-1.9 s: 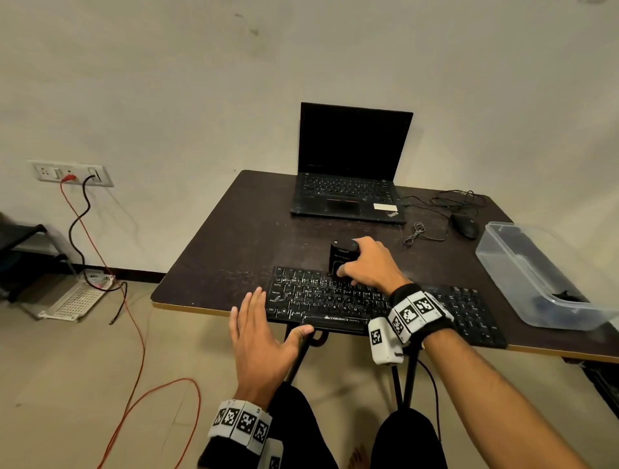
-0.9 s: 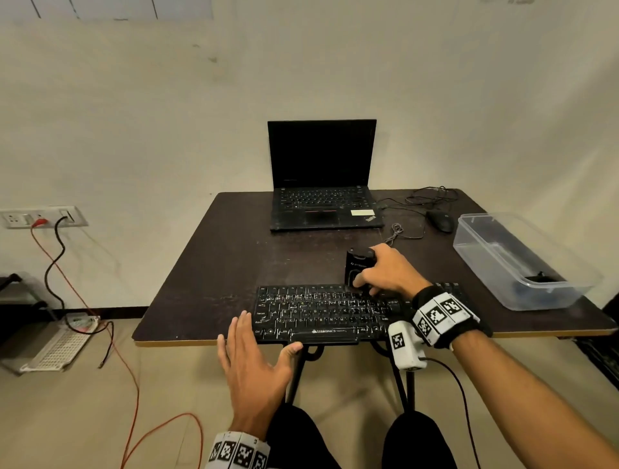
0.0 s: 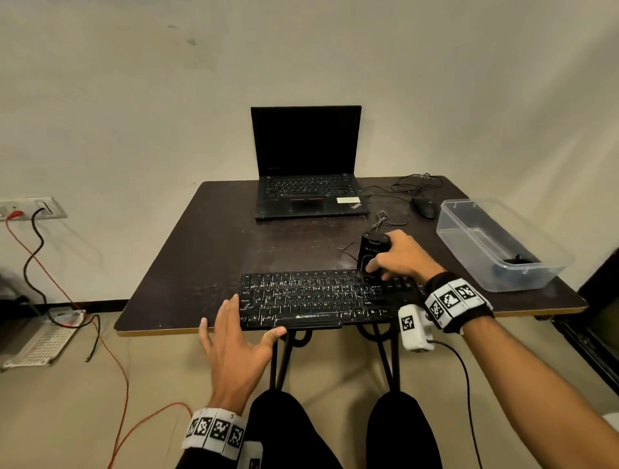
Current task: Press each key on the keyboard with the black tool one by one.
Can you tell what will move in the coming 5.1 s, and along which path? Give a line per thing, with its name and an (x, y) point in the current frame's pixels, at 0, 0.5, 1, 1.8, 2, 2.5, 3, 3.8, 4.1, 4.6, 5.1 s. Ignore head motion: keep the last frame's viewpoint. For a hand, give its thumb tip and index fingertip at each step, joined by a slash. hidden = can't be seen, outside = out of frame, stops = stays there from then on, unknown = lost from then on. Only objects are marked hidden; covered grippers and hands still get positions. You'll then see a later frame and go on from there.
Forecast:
small black boxy tool: (372, 252) (380, 254) (376, 254) (361, 259) (357, 259) (349, 258) (345, 257) (334, 259) (334, 256) (326, 256) (324, 256)
right hand: (369, 268)/(371, 256) (376, 270)/(378, 256) (371, 271)/(371, 258) (357, 276)/(359, 261) (355, 274)/(355, 260) (345, 276)/(344, 261) (341, 275)/(341, 262) (332, 277)/(335, 262) (330, 275)/(335, 260) (323, 275)/(328, 259) (321, 274)/(326, 259)

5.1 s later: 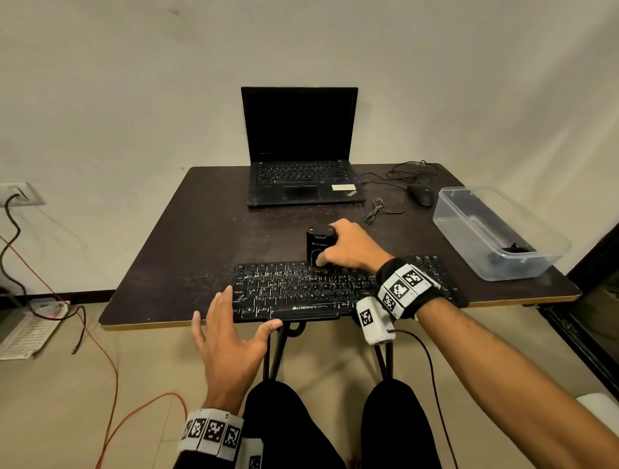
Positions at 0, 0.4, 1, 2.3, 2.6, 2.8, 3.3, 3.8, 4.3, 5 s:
small black boxy tool: (320, 246) (317, 246) (304, 250) (289, 250) (288, 246) (284, 249) (283, 247) (276, 245) (265, 248) (259, 246)
right hand: (317, 264)/(322, 248) (312, 265)/(318, 247) (304, 266)/(308, 251) (289, 268)/(291, 254) (287, 264)/(290, 251) (282, 267)/(285, 254) (280, 264)/(283, 251) (273, 262)/(276, 250) (266, 266)/(265, 254) (257, 263)/(259, 253)

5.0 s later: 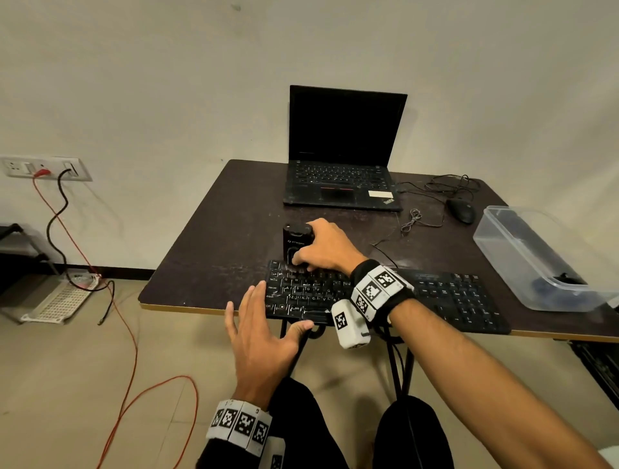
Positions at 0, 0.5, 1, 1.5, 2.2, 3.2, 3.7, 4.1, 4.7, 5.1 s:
small black boxy tool: (297, 245) (287, 244) (281, 246) (275, 250) (285, 259) (301, 251) (312, 252) (312, 265) (324, 255) (328, 259)
right hand: (294, 262)/(296, 252) (285, 261)/(287, 252) (281, 263)/(283, 253) (274, 266)/(277, 255) (285, 275)/(287, 264) (300, 267)/(301, 256) (309, 270)/(309, 256) (312, 279)/(311, 265) (320, 272)/(321, 260) (326, 276)/(325, 262)

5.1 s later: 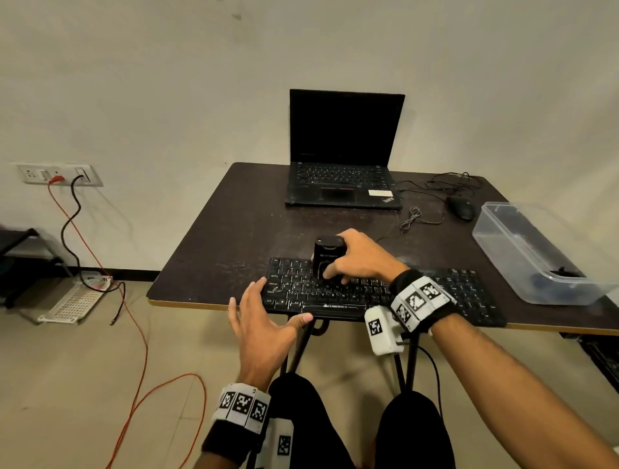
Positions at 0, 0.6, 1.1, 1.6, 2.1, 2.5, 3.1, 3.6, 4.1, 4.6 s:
small black boxy tool: (328, 257) (345, 251) (352, 253) (360, 254) (361, 258) (365, 253) (371, 255) (375, 256) (379, 258) (386, 257)
right hand: (326, 274)/(325, 260) (342, 268)/(342, 255) (349, 270)/(349, 256) (352, 272)/(354, 257) (355, 276)/(357, 263) (358, 270)/(364, 258) (365, 272)/(370, 259) (370, 272)/(374, 262) (374, 275)/(377, 263) (381, 274)/(384, 262)

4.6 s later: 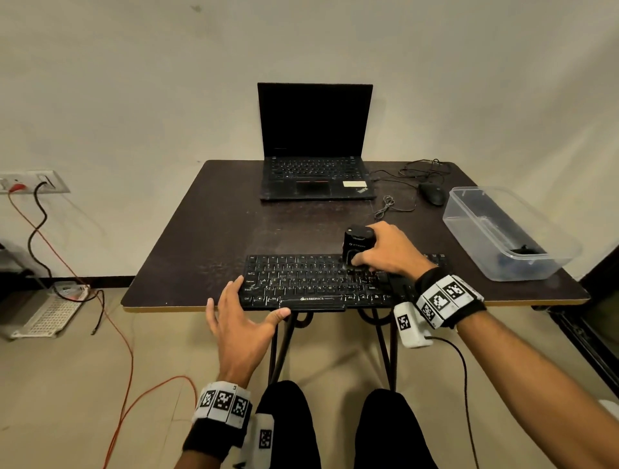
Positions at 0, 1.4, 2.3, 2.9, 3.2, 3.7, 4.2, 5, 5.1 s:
small black boxy tool: (358, 247) (384, 253) (386, 257) (372, 263) (367, 263) (357, 265) (359, 260) (351, 255) (345, 262)
right hand: (354, 263)/(356, 252) (380, 270)/(380, 257) (380, 276)/(379, 263) (368, 280)/(370, 268) (363, 280)/(365, 268) (356, 283)/(360, 272) (357, 277)/(359, 266) (351, 269)/(352, 262) (345, 277)/(347, 268)

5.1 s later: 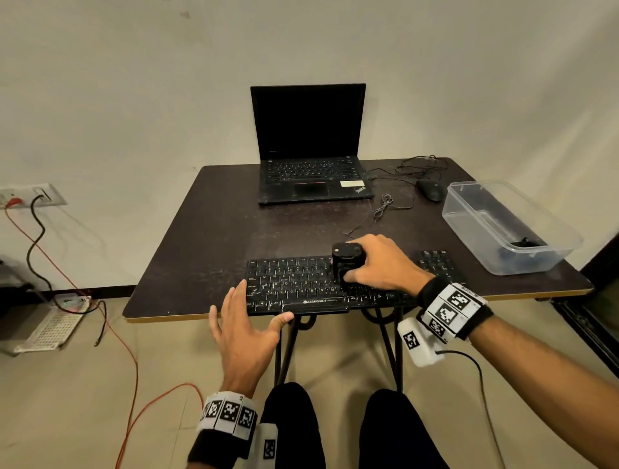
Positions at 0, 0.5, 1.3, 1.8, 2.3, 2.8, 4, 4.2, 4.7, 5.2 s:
small black boxy tool: (347, 263) (348, 260) (349, 253) (344, 252) (341, 252) (333, 256) (318, 260) (321, 253) (320, 252) (311, 259)
right hand: (347, 278)/(349, 269) (347, 275)/(343, 264) (347, 270)/(346, 260) (340, 273)/(345, 260) (336, 271)/(340, 259) (331, 275)/(333, 263) (318, 276)/(319, 265) (318, 272)/(323, 262) (317, 271)/(322, 260) (311, 277)/(315, 267)

